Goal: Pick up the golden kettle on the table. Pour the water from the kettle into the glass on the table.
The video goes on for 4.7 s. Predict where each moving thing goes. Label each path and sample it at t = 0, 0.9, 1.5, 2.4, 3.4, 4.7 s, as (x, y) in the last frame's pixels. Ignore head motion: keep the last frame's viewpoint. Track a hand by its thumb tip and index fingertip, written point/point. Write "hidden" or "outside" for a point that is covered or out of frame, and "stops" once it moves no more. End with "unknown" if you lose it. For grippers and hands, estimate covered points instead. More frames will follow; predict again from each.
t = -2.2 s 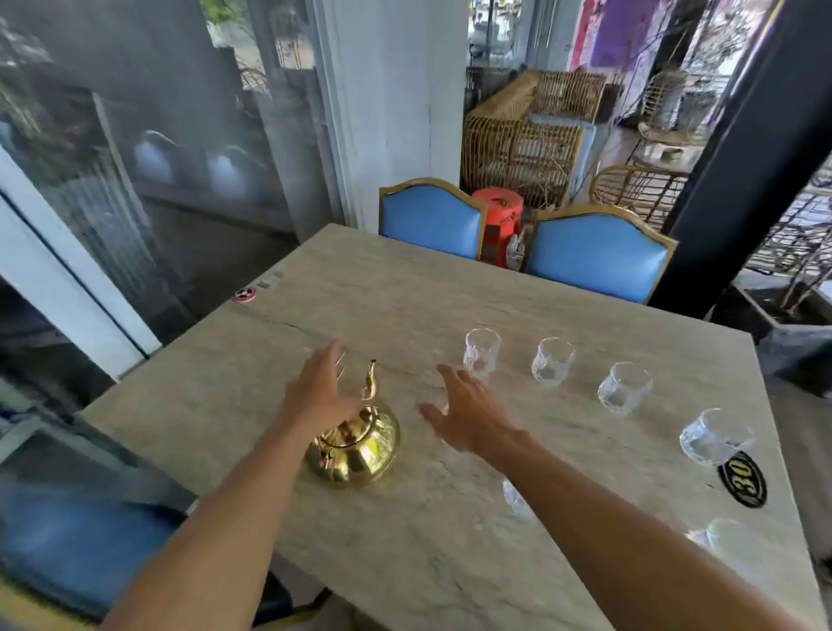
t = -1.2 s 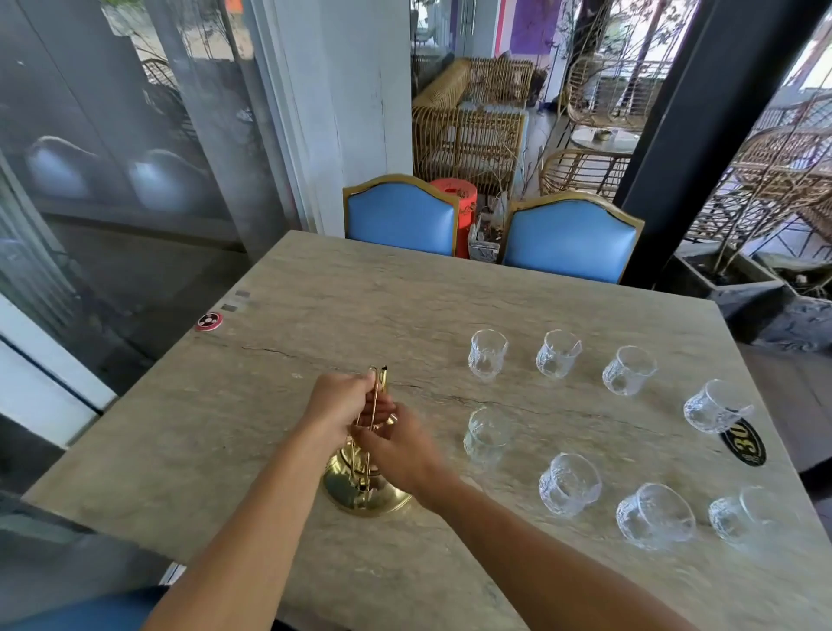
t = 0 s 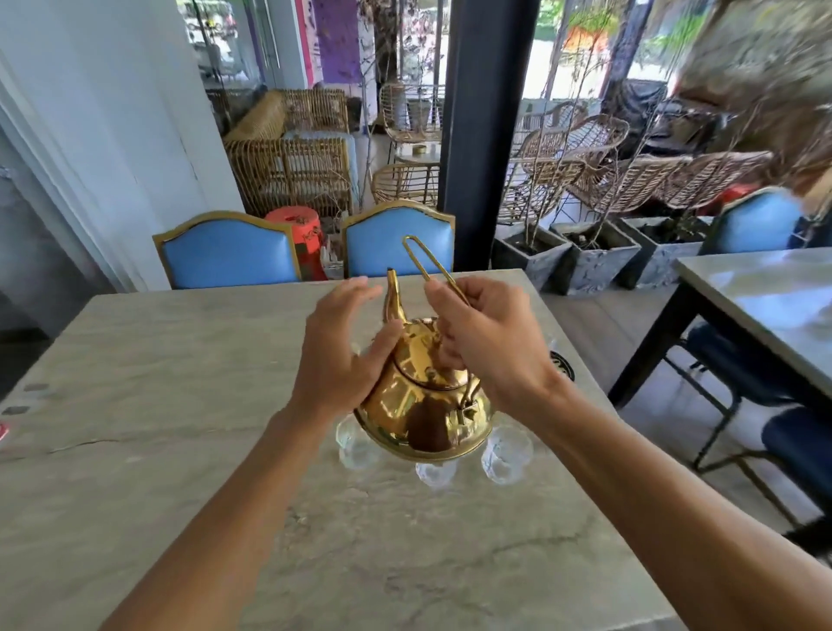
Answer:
golden kettle: (424, 397) (620, 548) (601, 548) (609, 540) (617, 543) (628, 534)
left hand: (395, 317)/(381, 292) outside/(606, 466) (605, 607)/(583, 472) (621, 599)/(571, 466) (630, 606)/(573, 473) (635, 590)/(609, 474)
right hand: (426, 279)/(439, 318) (620, 452)/(633, 492) (579, 452)/(600, 491) (562, 438)/(572, 470) (554, 440)/(567, 468) (558, 438)/(563, 456)

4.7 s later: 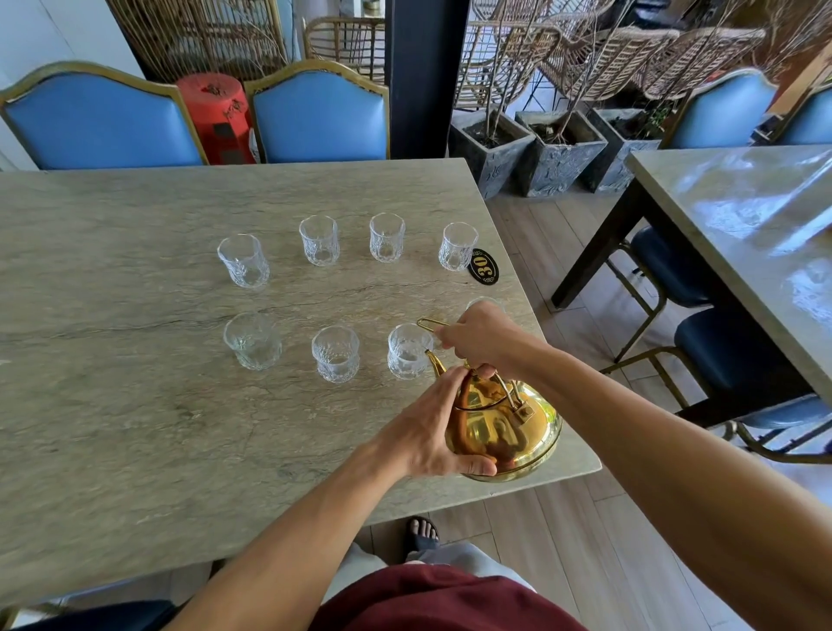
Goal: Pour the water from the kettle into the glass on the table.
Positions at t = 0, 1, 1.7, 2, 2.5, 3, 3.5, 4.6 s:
golden kettle: (501, 422) (500, 412) (568, 378) (572, 370) (577, 376) (585, 378) (589, 377) (589, 372)
left hand: (495, 468)/(488, 368) (502, 459)/(480, 350) (563, 408)/(542, 319) (566, 400)/(545, 313) (571, 401)/(549, 316) (582, 400)/(556, 322) (586, 399)/(561, 321) (586, 395)/(554, 324)
right hand: (444, 334)/(450, 351) (482, 329)/(488, 353) (542, 288)/(543, 314) (537, 281)/(539, 307) (529, 290)/(538, 313) stops

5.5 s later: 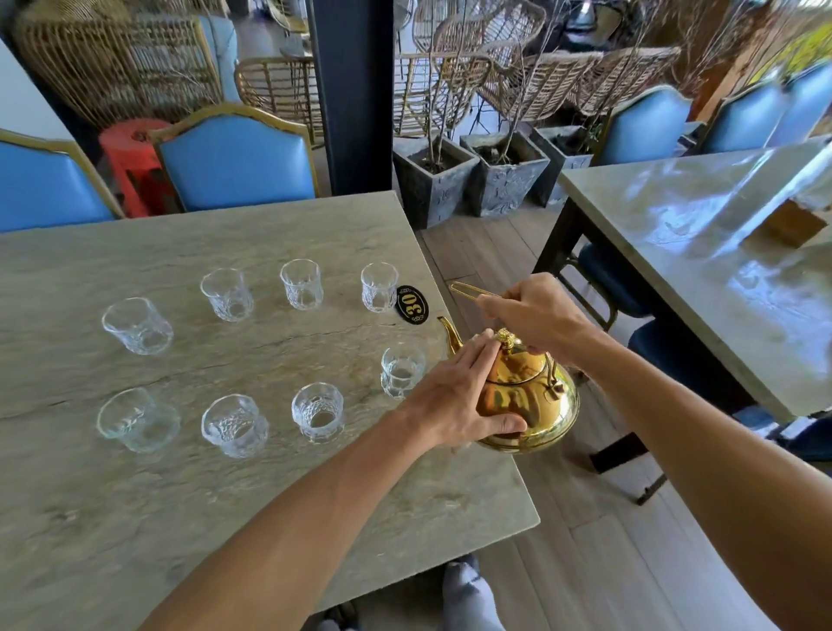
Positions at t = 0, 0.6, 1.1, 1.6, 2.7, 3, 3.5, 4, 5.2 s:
golden kettle: (521, 396) (513, 292) (491, 271) (479, 264) (476, 262) (476, 262) (480, 263) (483, 266) (461, 304)
left hand: (523, 421)/(493, 329) (518, 315)/(473, 251) (498, 288)/(447, 243) (488, 277)/(435, 242) (485, 272)/(436, 246) (484, 272)/(436, 246) (484, 278)/(438, 247) (490, 283)/(445, 247) (464, 329)/(423, 235)
right hand: (480, 297)/(495, 326) (460, 222)/(457, 232) (427, 213)/(414, 212) (410, 216)/(401, 218) (401, 218)/(393, 223) (399, 219)/(392, 224) (403, 220)/(396, 226) (413, 213)/(406, 217) (405, 171)/(392, 168)

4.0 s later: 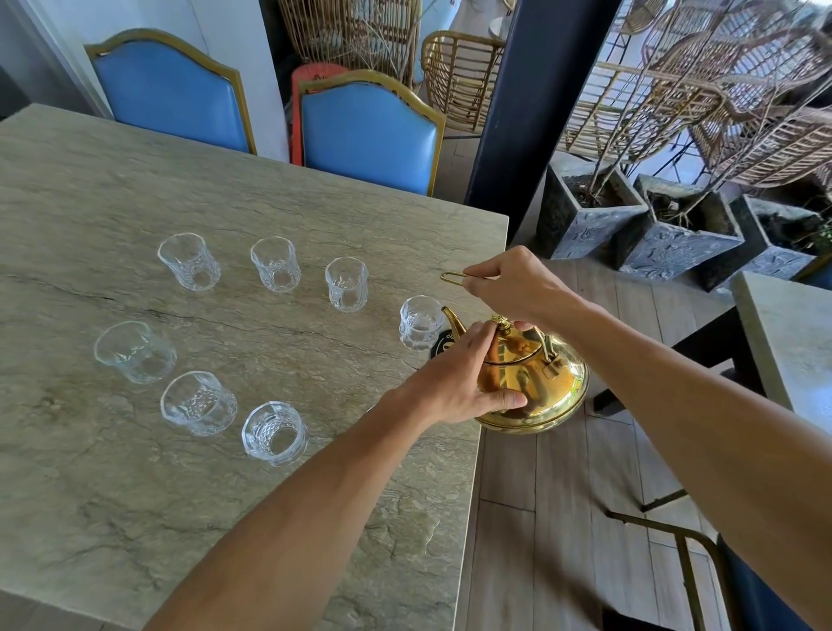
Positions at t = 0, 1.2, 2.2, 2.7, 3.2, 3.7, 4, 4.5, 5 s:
golden kettle: (528, 376) (396, 464) (85, 584) (91, 572) (87, 558) (99, 559) (105, 558) (91, 561) (99, 561)
left hand: (527, 402)/(501, 325) (396, 491)/(413, 332) (86, 592)/(169, 480) (107, 557)/(162, 488) (103, 541)/(162, 482) (105, 535)/(169, 465) (100, 534)/(168, 463) (104, 534)/(172, 461) (99, 533)/(173, 453)
right hand: (467, 274)/(463, 272) (370, 258)/(363, 245) (94, 444)/(120, 456) (111, 435)/(137, 445) (124, 406)/(107, 426) (126, 403)/(128, 422) (135, 407)/(152, 422) (134, 414)/(104, 420) (137, 411)/(128, 406)

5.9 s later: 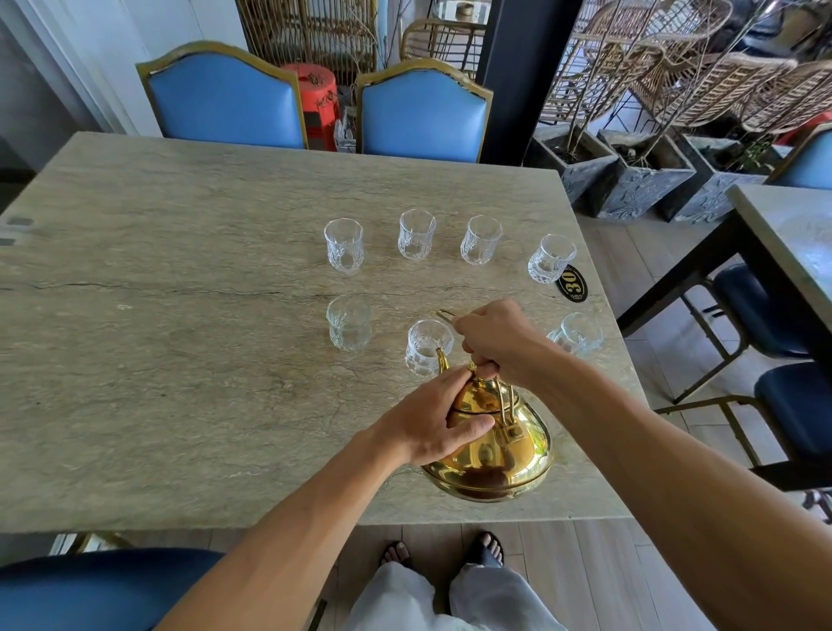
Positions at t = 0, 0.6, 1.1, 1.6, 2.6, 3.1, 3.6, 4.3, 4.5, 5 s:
golden kettle: (487, 440) (481, 455) (436, 451) (367, 419) (351, 393) (348, 396) stops
left hand: (489, 415)/(483, 365) (492, 442)/(482, 399) (446, 442)/(435, 390) (375, 403)/(373, 369) (351, 367)/(365, 351) (350, 366)/(366, 349) (348, 370)/(370, 341) (347, 372)/(372, 336) (347, 372)/(373, 326) (355, 383)/(369, 352)
right hand: (465, 334)/(454, 333) (462, 344)/(455, 354) (413, 347)/(403, 358) (355, 311)/(349, 325) (340, 293)/(337, 300) (338, 293)/(338, 300) (340, 295)/(342, 303) (342, 297)/(344, 304) (340, 296)/(339, 302) (341, 294)/(333, 301)

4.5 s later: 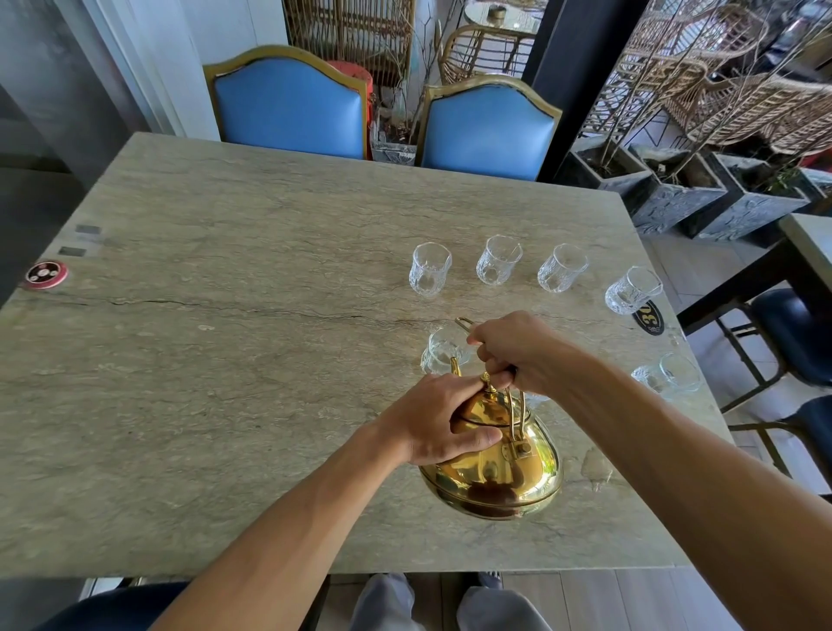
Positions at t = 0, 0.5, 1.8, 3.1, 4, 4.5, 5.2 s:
golden kettle: (491, 454) (489, 456) (571, 319) (540, 279) (535, 278) (537, 280) (542, 279)
left hand: (501, 430)/(504, 373) (504, 440)/(492, 397) (599, 302)/(565, 257) (545, 262)/(516, 250) (538, 257)/(511, 248) (539, 258)/(511, 255) (541, 254)/(514, 258)
right hand: (477, 343)/(468, 345) (483, 343)/(474, 349) (575, 177)/(565, 188) (487, 196)/(485, 209) (476, 206)/(475, 217) stops

